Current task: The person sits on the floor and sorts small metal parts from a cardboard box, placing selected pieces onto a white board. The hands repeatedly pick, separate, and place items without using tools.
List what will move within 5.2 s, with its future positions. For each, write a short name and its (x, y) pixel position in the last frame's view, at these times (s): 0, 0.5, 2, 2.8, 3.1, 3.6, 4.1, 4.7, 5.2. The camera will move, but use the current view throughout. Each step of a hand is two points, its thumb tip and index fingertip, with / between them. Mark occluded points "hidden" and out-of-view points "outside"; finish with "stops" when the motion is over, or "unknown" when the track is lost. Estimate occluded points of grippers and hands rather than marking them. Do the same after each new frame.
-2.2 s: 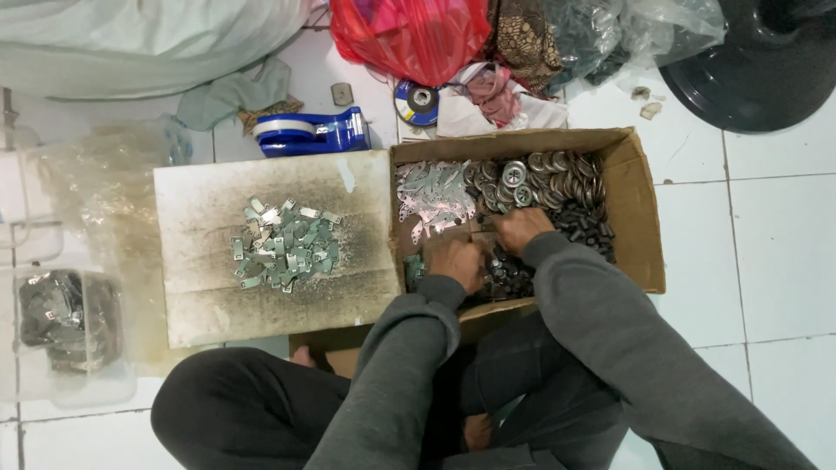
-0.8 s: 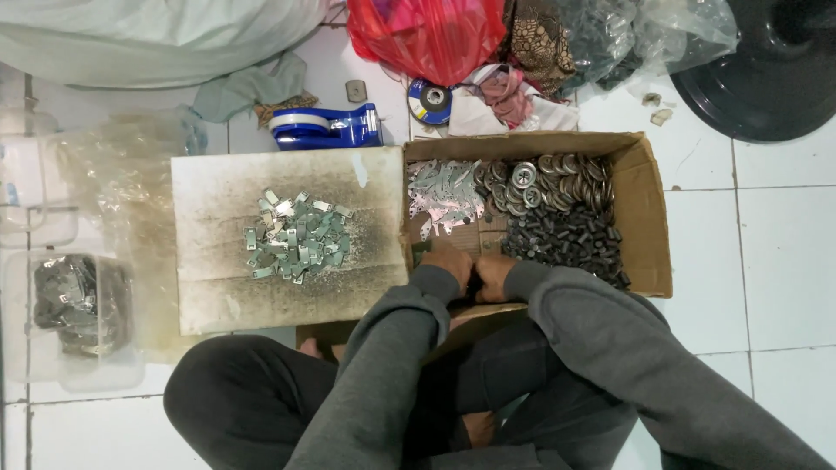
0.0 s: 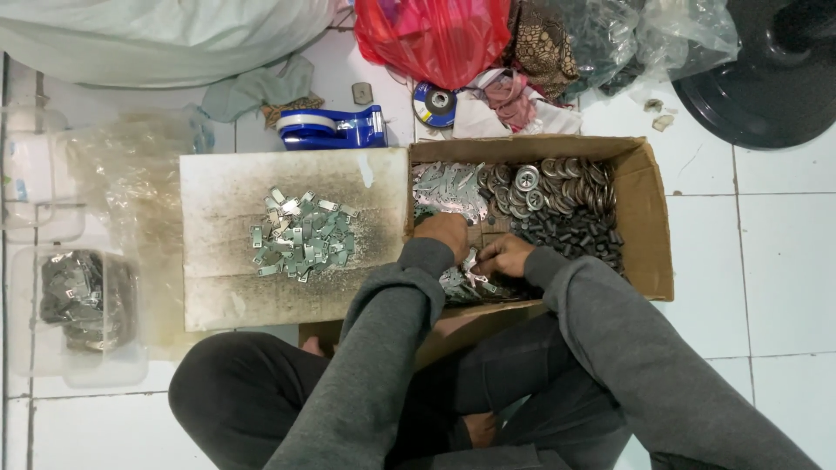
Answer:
left hand: (461, 238)/(457, 250) (465, 230)/(456, 242) (446, 237)/(439, 236) (462, 264)/(445, 262) (459, 268)/(438, 249) (447, 254)/(431, 238) (468, 246)/(468, 249) (459, 245)/(462, 255) (474, 240)/(469, 239)
right hand: (474, 275)/(475, 270) (474, 270)/(476, 263) (473, 243)/(480, 247) (482, 219)/(488, 214) (473, 255)/(466, 238) (482, 265)/(488, 257) (476, 248)/(478, 242) (486, 213)/(488, 224) (475, 280)/(478, 266)

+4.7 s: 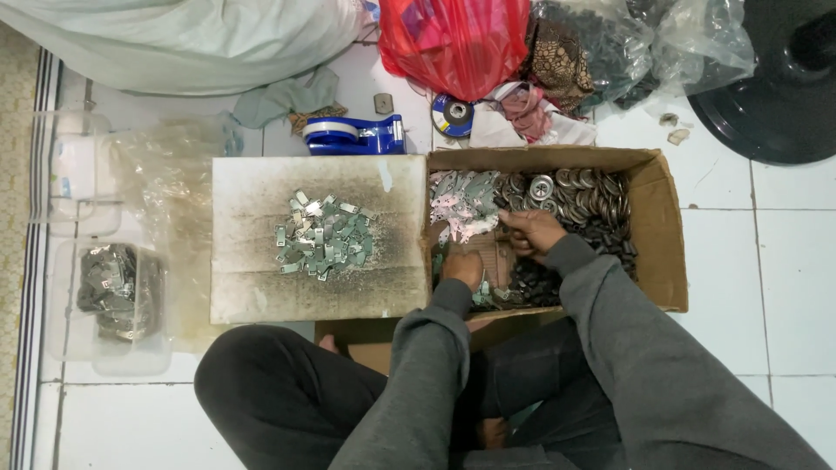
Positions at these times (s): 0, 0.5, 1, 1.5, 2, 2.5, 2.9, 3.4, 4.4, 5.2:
first bunch of small rectangular metal plates: hidden hidden hidden hidden hidden (502, 277) (514, 274) (478, 263) (332, 223) hidden
left hand: (471, 253)/(473, 263) (486, 246)/(481, 245) (464, 257)/(465, 262) (486, 271)/(471, 276) (490, 251)/(490, 257) (496, 256)/(492, 266) (485, 256)/(483, 251) (459, 244)/(461, 250) (301, 218)/(309, 208) (454, 269)/(450, 263)
right hand: (497, 221)/(500, 232) (486, 287)/(489, 274) (489, 300)/(502, 293) (495, 271)/(493, 274) (493, 300)/(499, 291) (499, 273)/(501, 268) (500, 257)/(492, 262) (471, 244)/(470, 244) (357, 233)/(343, 205) (480, 264)/(487, 265)

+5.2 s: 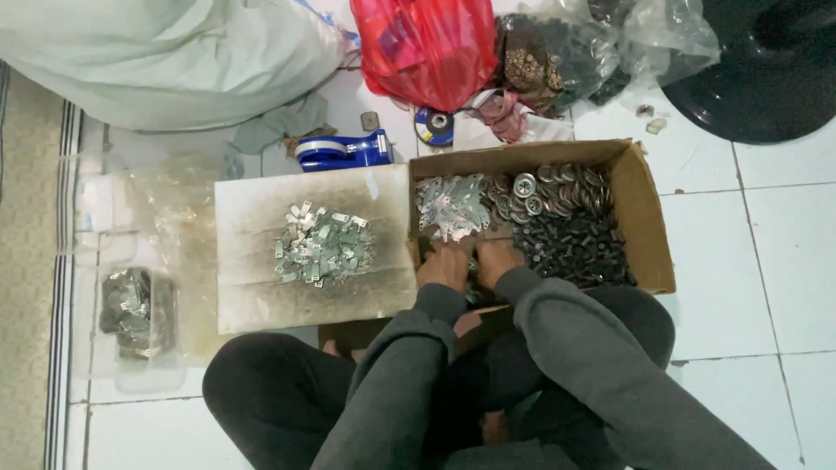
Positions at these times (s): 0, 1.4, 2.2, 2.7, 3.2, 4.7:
left hand: (451, 273)/(448, 267) (466, 263)/(467, 261) (475, 280)/(442, 244) (454, 266)/(447, 260) (456, 272)/(459, 278) (475, 275)/(470, 279)
right hand: (478, 267)/(486, 268) (455, 258)/(460, 252) (460, 194)/(460, 180) (488, 263)/(489, 251) (477, 255)/(481, 257) (470, 193)/(477, 204)

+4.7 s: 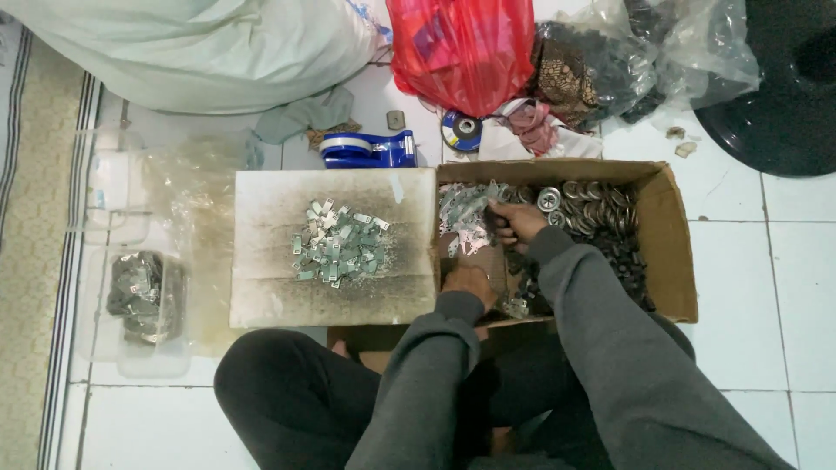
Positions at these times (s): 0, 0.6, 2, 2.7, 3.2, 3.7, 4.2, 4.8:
flat silver metal lever: hidden hidden hidden hidden hidden hidden (505, 245) (495, 193)
left hand: (489, 288)/(482, 291) (471, 269)/(469, 265) (481, 264)/(474, 267) (483, 250)/(478, 255) (482, 259)/(478, 269) (475, 257)/(469, 266) (489, 249)/(487, 255) (478, 259)/(461, 243)
right hand: (490, 204)/(496, 215) (497, 290)/(502, 281) (488, 278)/(490, 273) (487, 277)/(486, 274) (481, 199)/(492, 201) (498, 266)/(509, 272) (499, 267)/(503, 264) (485, 208)/(496, 213)

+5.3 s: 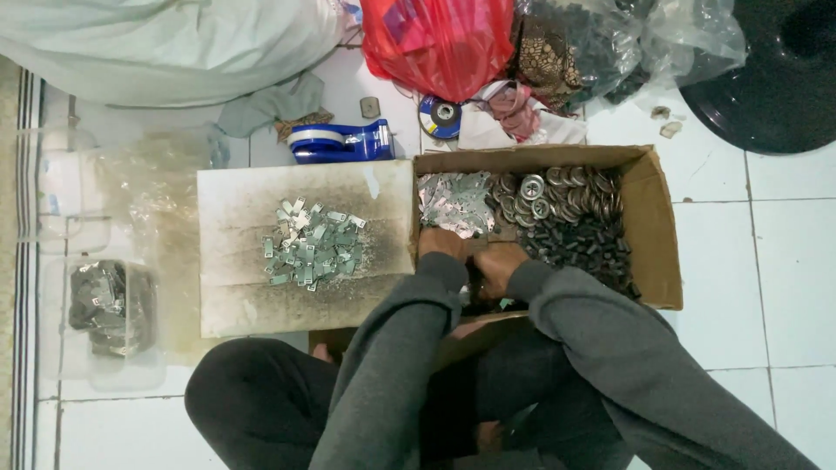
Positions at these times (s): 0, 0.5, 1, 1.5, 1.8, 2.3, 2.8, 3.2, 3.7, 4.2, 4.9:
thin silver metal strip: hidden hidden hidden (469, 237) (464, 237) (478, 218) hidden hidden hidden hidden hidden
left hand: (451, 254)/(449, 260) (460, 252)/(451, 264) (471, 246)/(464, 250) (471, 217)/(465, 215) (473, 197)/(465, 197) (466, 212)/(462, 215) (472, 271)/(462, 263) (471, 287)/(461, 277) (475, 284)/(472, 284) (465, 252)/(462, 265) (467, 273)/(465, 279)
right hand: (478, 289)/(488, 278) (476, 293)/(489, 291) (464, 309)/(469, 296) (473, 300)/(476, 288) (494, 229)/(494, 225) (482, 218)/(484, 216) (491, 247)/(491, 241) (485, 238)/(487, 233) (492, 226)/(497, 222) (492, 254)/(496, 255) (503, 264)/(505, 273)

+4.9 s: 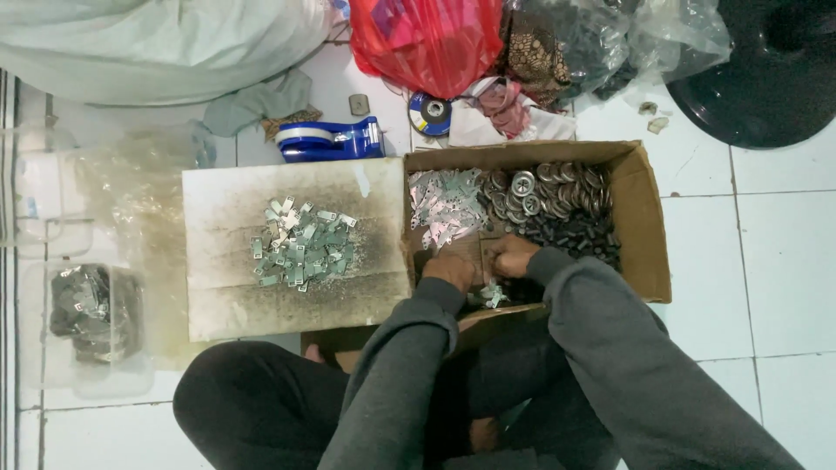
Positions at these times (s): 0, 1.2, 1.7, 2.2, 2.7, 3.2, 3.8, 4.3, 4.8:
second bunch of small rectangular metal plates: hidden (488, 274) (492, 261) (501, 256) (484, 281) (354, 243) hidden hidden hidden
left hand: (458, 275)/(457, 281) (483, 287)/(473, 284) (482, 258)/(478, 270) (475, 254)/(478, 263) (478, 269)/(473, 255) (342, 249)/(340, 232) (288, 254)/(279, 236) (441, 273)/(444, 266) (446, 275)/(445, 281)
right hand: (495, 266)/(496, 274) (493, 284)/(489, 276) (498, 270)/(492, 268) (510, 261)/(503, 258) (497, 244)/(486, 271) (362, 247)/(360, 243) (370, 231)/(362, 209) (482, 250)/(492, 246) (490, 257)/(492, 246)

